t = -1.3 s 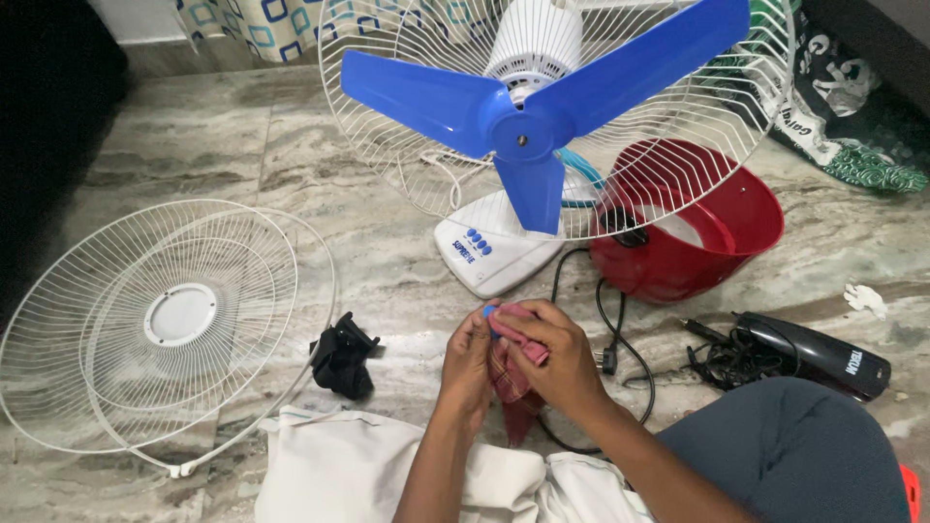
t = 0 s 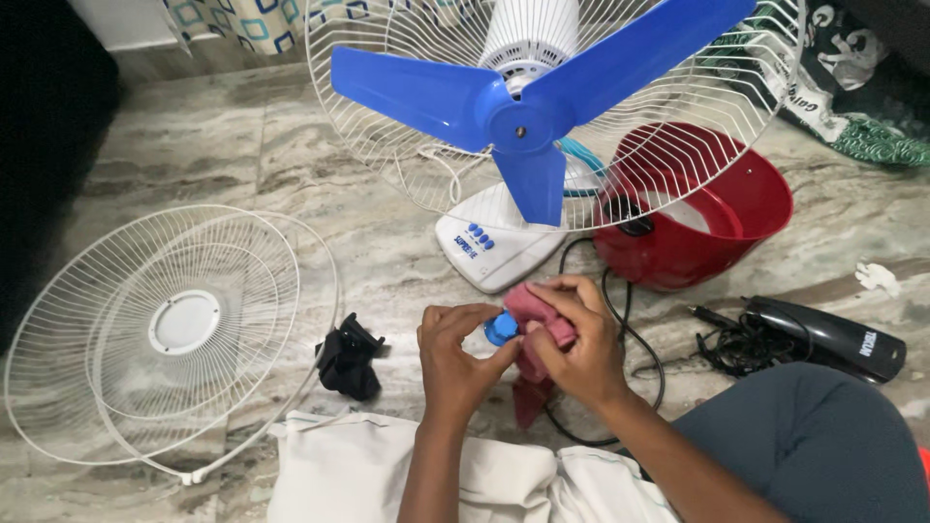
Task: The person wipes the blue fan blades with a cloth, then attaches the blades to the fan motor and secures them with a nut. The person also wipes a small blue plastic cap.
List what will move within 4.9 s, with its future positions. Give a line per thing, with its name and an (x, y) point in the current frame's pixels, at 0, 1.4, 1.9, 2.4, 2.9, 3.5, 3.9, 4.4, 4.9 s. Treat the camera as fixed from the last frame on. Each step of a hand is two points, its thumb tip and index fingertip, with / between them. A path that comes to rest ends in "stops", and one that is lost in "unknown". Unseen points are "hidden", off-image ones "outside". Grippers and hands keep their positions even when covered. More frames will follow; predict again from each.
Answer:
small blue plastic cap nut: (501, 328) (496, 319) (500, 322) (496, 317) (491, 315) (498, 318) (497, 318) (498, 309) (496, 302)
pink cloth: (536, 343) (529, 368) (518, 362) (517, 379) (517, 371) (520, 377) (516, 363) (525, 341) (514, 361)
left hand: (513, 344)/(500, 315) (510, 335)/(482, 281) (506, 338)/(486, 282) (505, 334)/(483, 282) (505, 333)/(479, 282) (502, 342)/(489, 283) (500, 341)/(487, 287) (499, 311)/(509, 294) (490, 308)/(501, 297)
right hand: (540, 329)/(536, 289) (527, 330)/(513, 311) (529, 321)/(512, 300) (512, 354)/(502, 340) (522, 338)/(515, 320) (514, 350)/(500, 336) (534, 320)/(517, 299) (529, 307)/(534, 289) (515, 335)/(505, 313)

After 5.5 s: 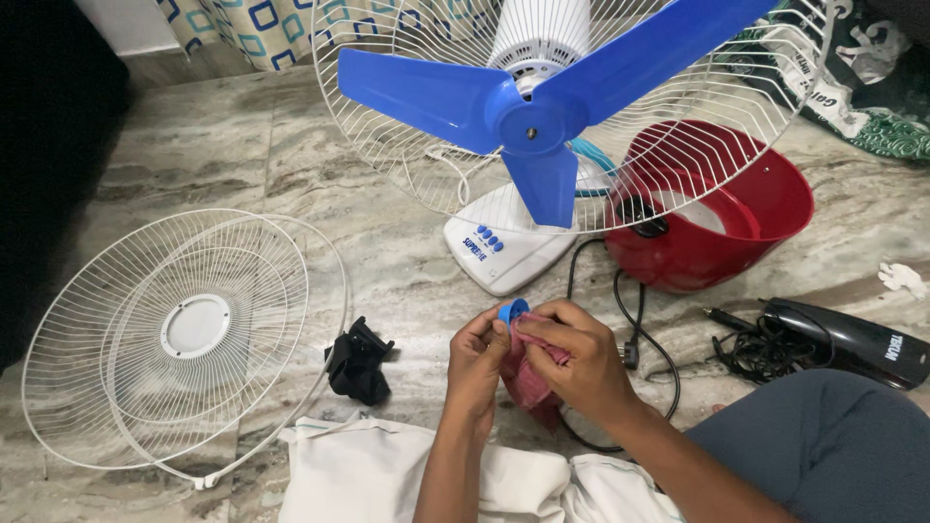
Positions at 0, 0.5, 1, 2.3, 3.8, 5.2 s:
pink cloth: (530, 369) (536, 368) (538, 364) (534, 368) (542, 352) (538, 372)
right hand: (531, 344)/(522, 324) (542, 331)/(539, 309) (546, 328)/(543, 306) (537, 332)/(525, 318) (532, 340)/(526, 304) (543, 354)/(518, 335)

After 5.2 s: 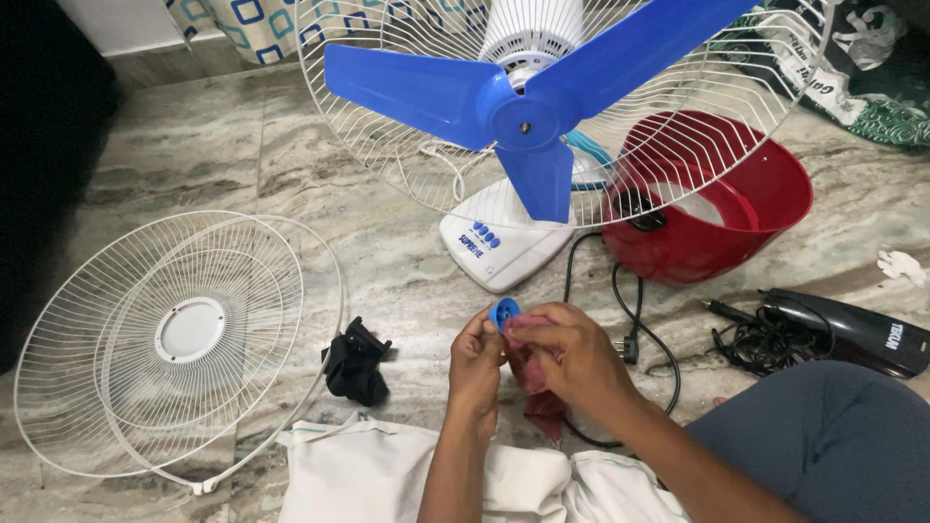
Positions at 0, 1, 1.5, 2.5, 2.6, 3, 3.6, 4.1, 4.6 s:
small blue plastic cap nut: (504, 312) (509, 321) (512, 326) (512, 252) (521, 208) (543, 114) (545, 142) (544, 137) (549, 130)
pink cloth: (535, 369) (531, 368) (544, 374) (570, 365) (587, 373) (574, 380) (577, 390) (579, 396) (578, 333)
left hand: (496, 321)/(507, 304) (518, 342)/(513, 313) (527, 343)/(511, 314) (520, 267)/(500, 239) (530, 228)/(509, 197) (556, 137)/(530, 103) (561, 159)/(536, 135) (563, 141)/(530, 140) (543, 133)/(529, 116)
right hand: (539, 350)/(514, 332) (536, 347)/(510, 330) (543, 341)/(525, 327) (585, 308)/(561, 304) (575, 313)/(557, 308) (564, 329)/(556, 323) (558, 326)/(550, 319) (557, 328)/(550, 322) (579, 230)/(578, 226)

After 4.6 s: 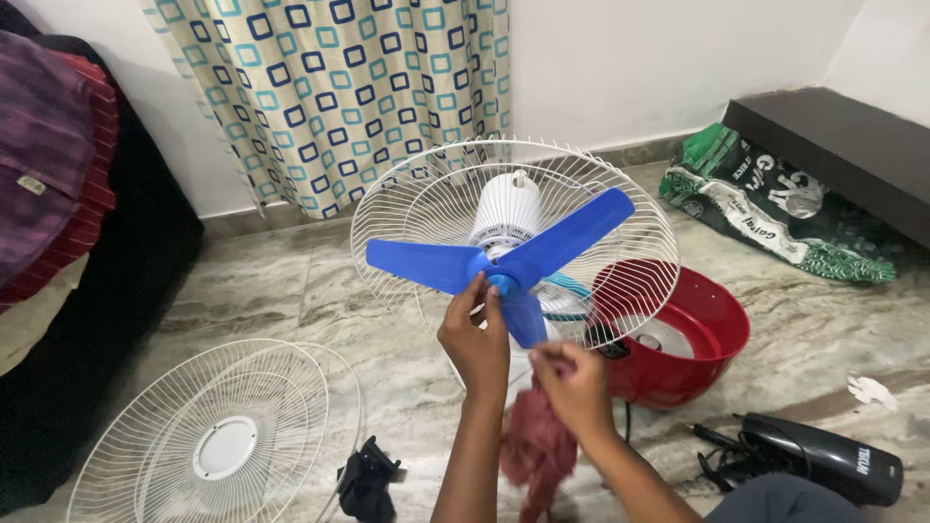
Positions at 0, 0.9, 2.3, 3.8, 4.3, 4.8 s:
small blue plastic cap nut: (500, 286) (500, 293) (506, 294) (509, 296) (510, 296) (482, 441)
pink cloth: (538, 443) (506, 391) (500, 386) (490, 403) (489, 402) (502, 391)
blue three-blade fan propeller: (503, 275) (503, 275) (510, 280) (511, 286) (512, 287) (517, 294)
left hand: (495, 288)/(487, 277) (487, 288)/(485, 293) (496, 272)/(498, 260) (493, 278)/(489, 275) stops
right hand: (533, 356)/(535, 352) (511, 296)/(501, 304) (498, 298)/(516, 304) (524, 298)/(513, 316) (528, 302)/(505, 315) (535, 326)/(543, 327)

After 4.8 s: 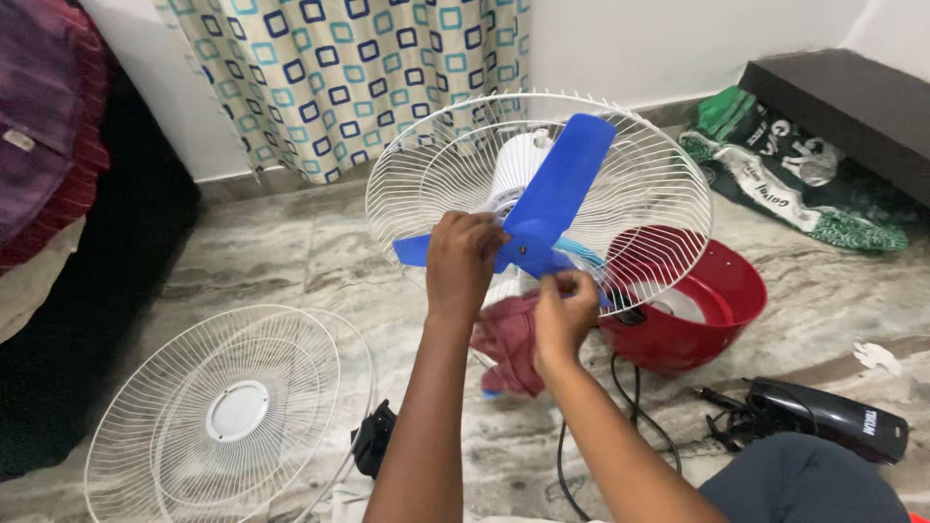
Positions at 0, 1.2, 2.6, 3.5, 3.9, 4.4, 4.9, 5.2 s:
small blue plastic cap nut: (491, 392) (487, 363) (516, 242) (517, 249) stops
pink cloth: (510, 344) (510, 434) (501, 313) (488, 348) (485, 330) (484, 348) (488, 344) (485, 338)
left hand: (505, 238)/(497, 230) (493, 367)/(479, 362) (497, 227)/(510, 221) (498, 231)/(509, 231) (497, 231)/(503, 231) stops
right hand: (543, 279)/(550, 280) (483, 378)/(490, 362) (505, 255)/(527, 245) (532, 245)/(521, 273) (518, 247)/(503, 273) (530, 244)/(511, 271) (523, 243)/(500, 271) (531, 253)/(513, 257)

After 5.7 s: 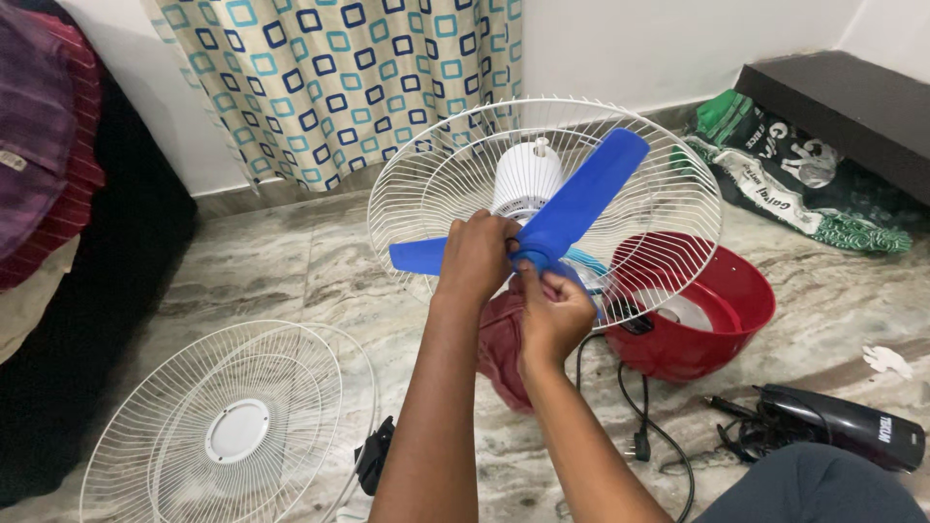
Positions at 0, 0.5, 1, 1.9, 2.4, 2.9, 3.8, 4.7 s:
pink cloth: (501, 347) (539, 335) (497, 347) (508, 344) stops
right hand: (526, 263)/(536, 272) (505, 280)/(537, 264) (520, 269)/(536, 274) (550, 269)/(513, 269) (549, 261)/(505, 261) (541, 260)/(507, 260) stops

